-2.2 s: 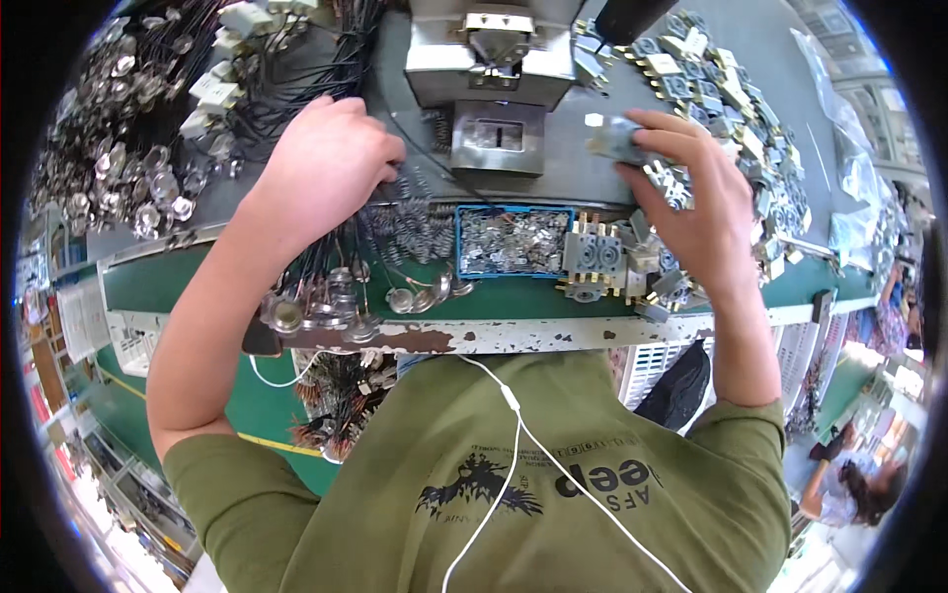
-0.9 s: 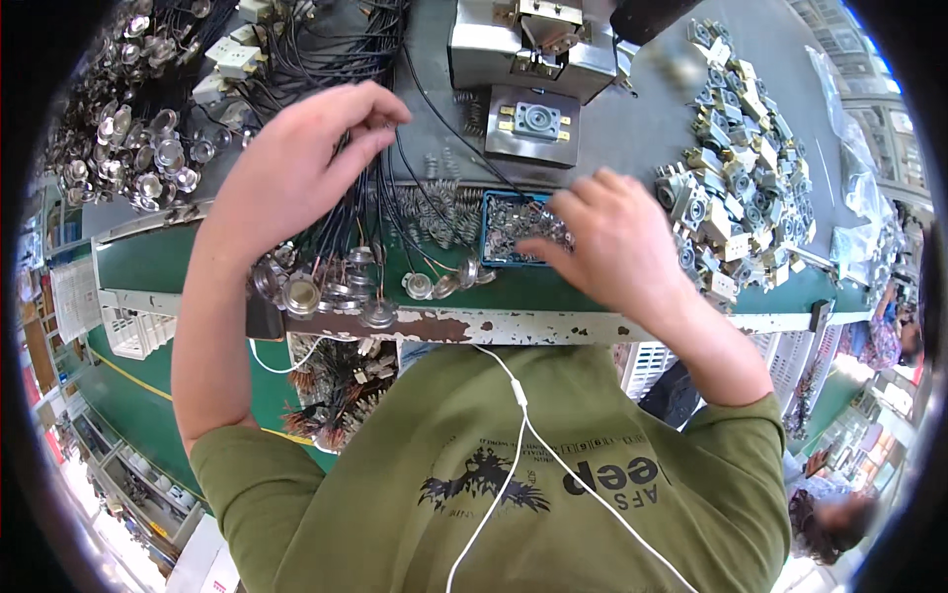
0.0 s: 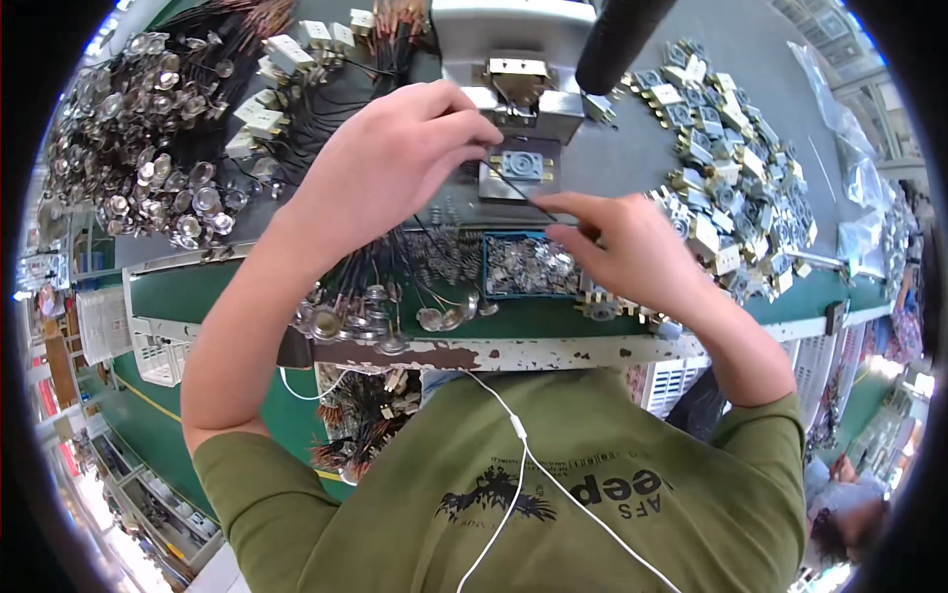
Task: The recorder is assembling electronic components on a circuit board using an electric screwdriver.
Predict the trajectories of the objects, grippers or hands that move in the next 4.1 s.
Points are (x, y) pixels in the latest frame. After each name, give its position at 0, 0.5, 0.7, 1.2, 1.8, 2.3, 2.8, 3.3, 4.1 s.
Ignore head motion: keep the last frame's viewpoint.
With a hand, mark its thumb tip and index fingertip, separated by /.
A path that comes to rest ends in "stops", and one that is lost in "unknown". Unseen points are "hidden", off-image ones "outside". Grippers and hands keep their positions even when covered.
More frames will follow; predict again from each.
black wire with round metal disc: (530, 200) (520, 234) (546, 266) (603, 223) (571, 176) (592, 155) (544, 201) (531, 193) (544, 162)
left hand: (470, 149)/(482, 130) (517, 167)/(514, 156) (515, 168)/(511, 159) (501, 202)/(519, 179) (487, 158)/(497, 146) (487, 173)/(500, 154) (471, 192)/(484, 183) (499, 201)/(470, 179) (527, 181)/(539, 147)
right hand: (549, 237)/(538, 201) (530, 310)/(519, 250) (550, 301)/(536, 276) (594, 237)/(581, 196) (588, 164)/(544, 148) (584, 172)/(582, 119) (553, 217)/(544, 199) (542, 207)/(518, 171) (580, 167)/(588, 96)

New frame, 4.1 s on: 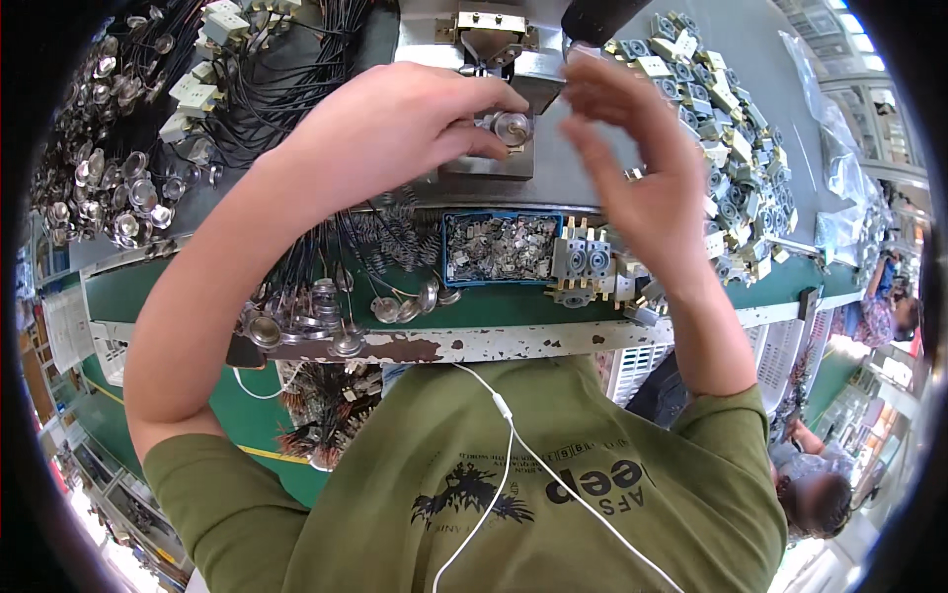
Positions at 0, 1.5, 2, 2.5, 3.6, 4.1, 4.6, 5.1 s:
black wire with round metal disc: (512, 129) (496, 138) (496, 137) (492, 136) stops
black electric screwdriver: (600, 18) outside outside outside outside outside outside outside
left hand: (492, 151)/(508, 111) (479, 154)/(486, 121) (473, 157)/(486, 125) (473, 152)/(482, 122) stops

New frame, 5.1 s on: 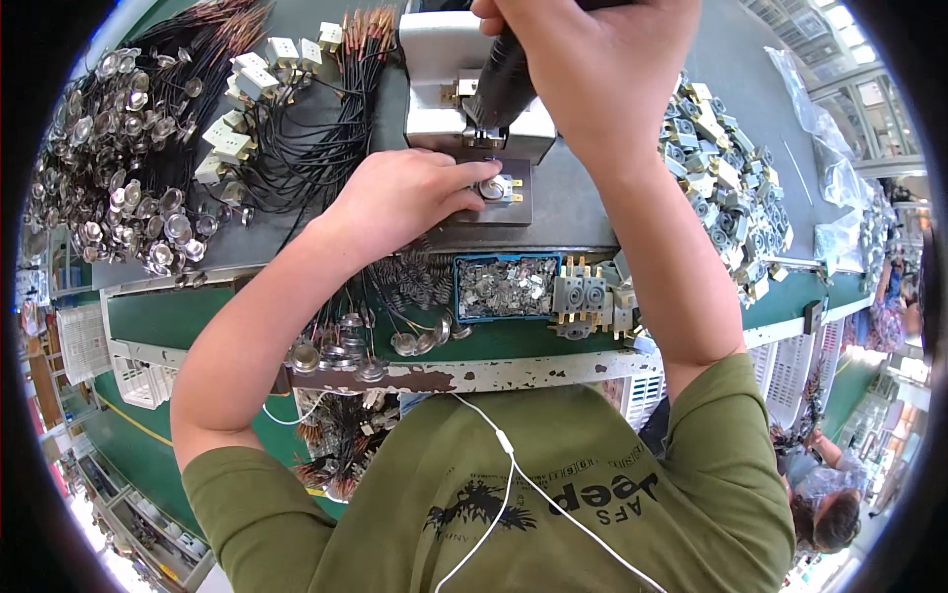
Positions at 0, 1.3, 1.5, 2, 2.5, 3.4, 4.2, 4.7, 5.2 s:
black electric screwdriver: (508, 74) (635, 86) (618, 87) (525, 154) (670, 83) (509, 39) (527, 100) (504, 67) (475, 137)
left hand: (475, 203)/(486, 168) (480, 197)/(483, 165) (477, 197)/(479, 167) (473, 194)/(475, 163) (519, 295)/(510, 293) (524, 292)/(530, 281) (459, 204)/(456, 198) (454, 202)/(458, 195) (473, 197)/(450, 175)
right hand: outside (499, 71)/(555, 15) (488, 65)/(577, 2) (476, 73)/outside outside outside (466, 2)/outside (418, 7)/outside (401, 44)/outside

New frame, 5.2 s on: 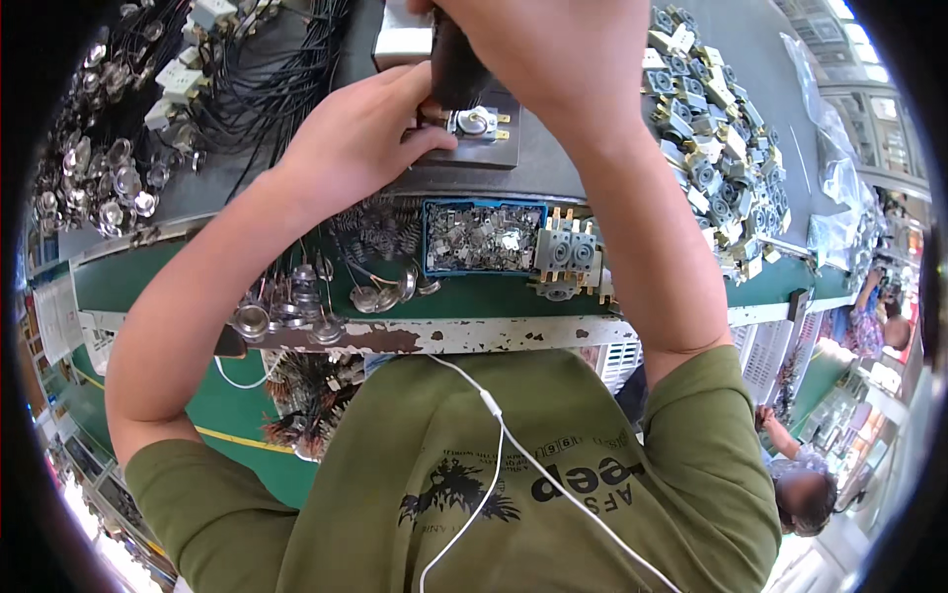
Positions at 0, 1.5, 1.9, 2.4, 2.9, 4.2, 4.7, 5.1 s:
grey and white switch block: (476, 123) (444, 120) (185, 109) (179, 98) (174, 85) stops
black wire with round metal disc: (472, 122) (448, 119) hidden hidden hidden hidden hidden hidden
black electric screwdriver: (456, 62) outside stops
grey and white switch block: hidden hidden hidden hidden (637, 112) (485, 124) (476, 124) (465, 123)
bunch of grey and white switch blocks: hidden (655, 60) (603, 83) (579, 124) (598, 108) stops
left hand: (448, 138)/(424, 112) (403, 164)/(444, 127) (183, 127)/(172, 90) (213, 12)/outside (346, 138)/(346, 119) (245, 158)/(231, 149) (262, 150)/(285, 128) (258, 144)/(258, 133)

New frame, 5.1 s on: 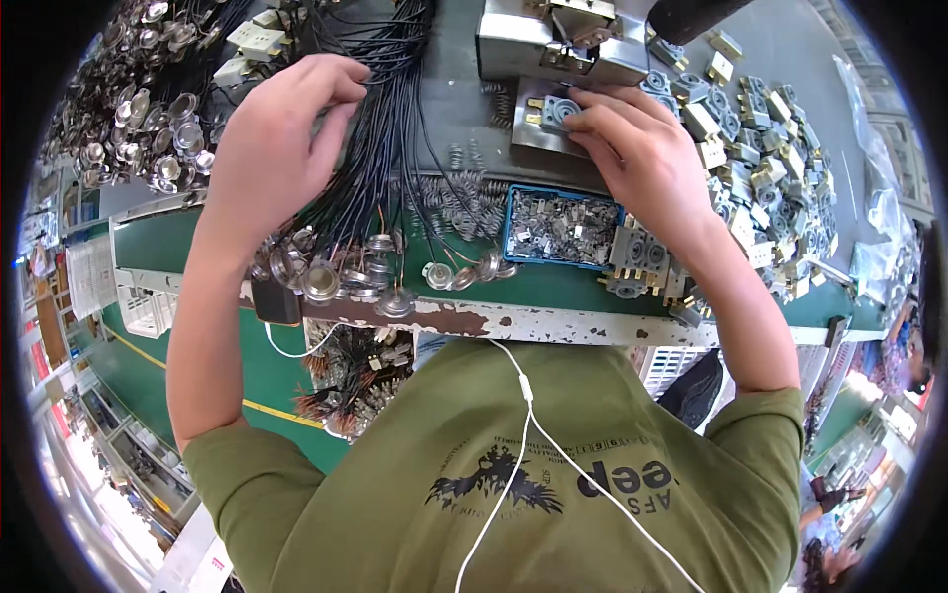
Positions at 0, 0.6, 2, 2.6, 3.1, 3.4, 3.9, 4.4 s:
black wire with round metal disc: hidden (515, 154) (647, 214) (622, 161) (611, 171) (619, 147) (609, 142) (578, 172)
left hand: (347, 107)/(349, 96) (406, 203)/(417, 182) (574, 136)/(575, 104) (521, 142)/(533, 122) (506, 168)/(509, 153) (510, 165)/(530, 155) (522, 162)/(534, 146) (541, 194)/(534, 145)
right hand: (579, 139)/(577, 126) (535, 177)/(538, 169) (626, 221)/(631, 167) (625, 156)/(575, 132) (616, 180)/(605, 131) (627, 154)/(610, 118) (599, 176)/(606, 108) (583, 203)/(554, 152)

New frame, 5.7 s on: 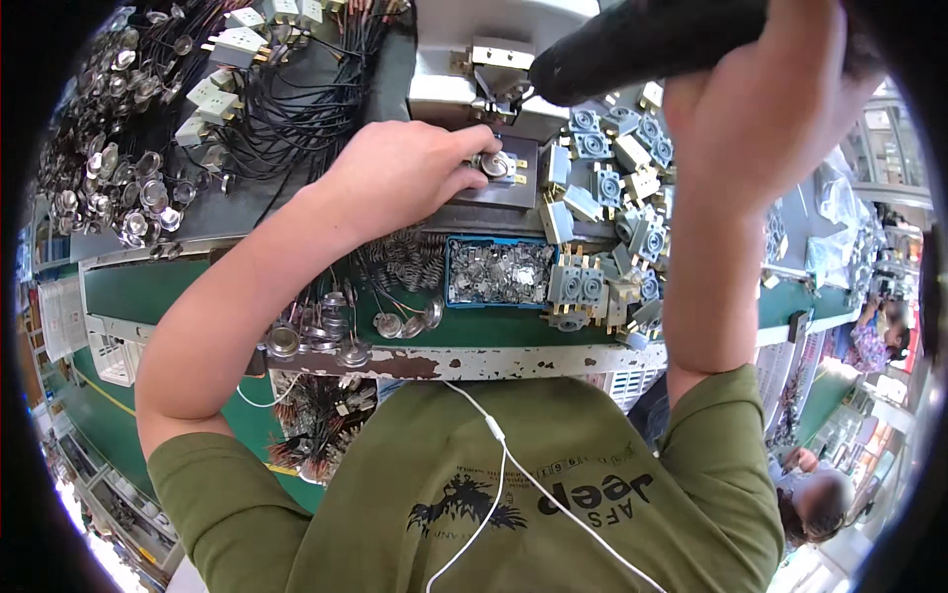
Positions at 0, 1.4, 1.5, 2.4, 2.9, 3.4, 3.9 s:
black electric screwdriver: (681, 37) (645, 34) (661, 55) (647, 88) (597, 108) (652, 125) (673, 59)
left hand: (477, 181)/(482, 150) (477, 180)/(491, 142) (481, 179)/(486, 146) (480, 178)/(482, 149) (473, 177)/(485, 145) (495, 213)/(524, 185) (490, 272)/(483, 266)
right hand: outside outside outside (681, 37)/(662, 7) (531, 19)/outside (639, 10)/outside outside

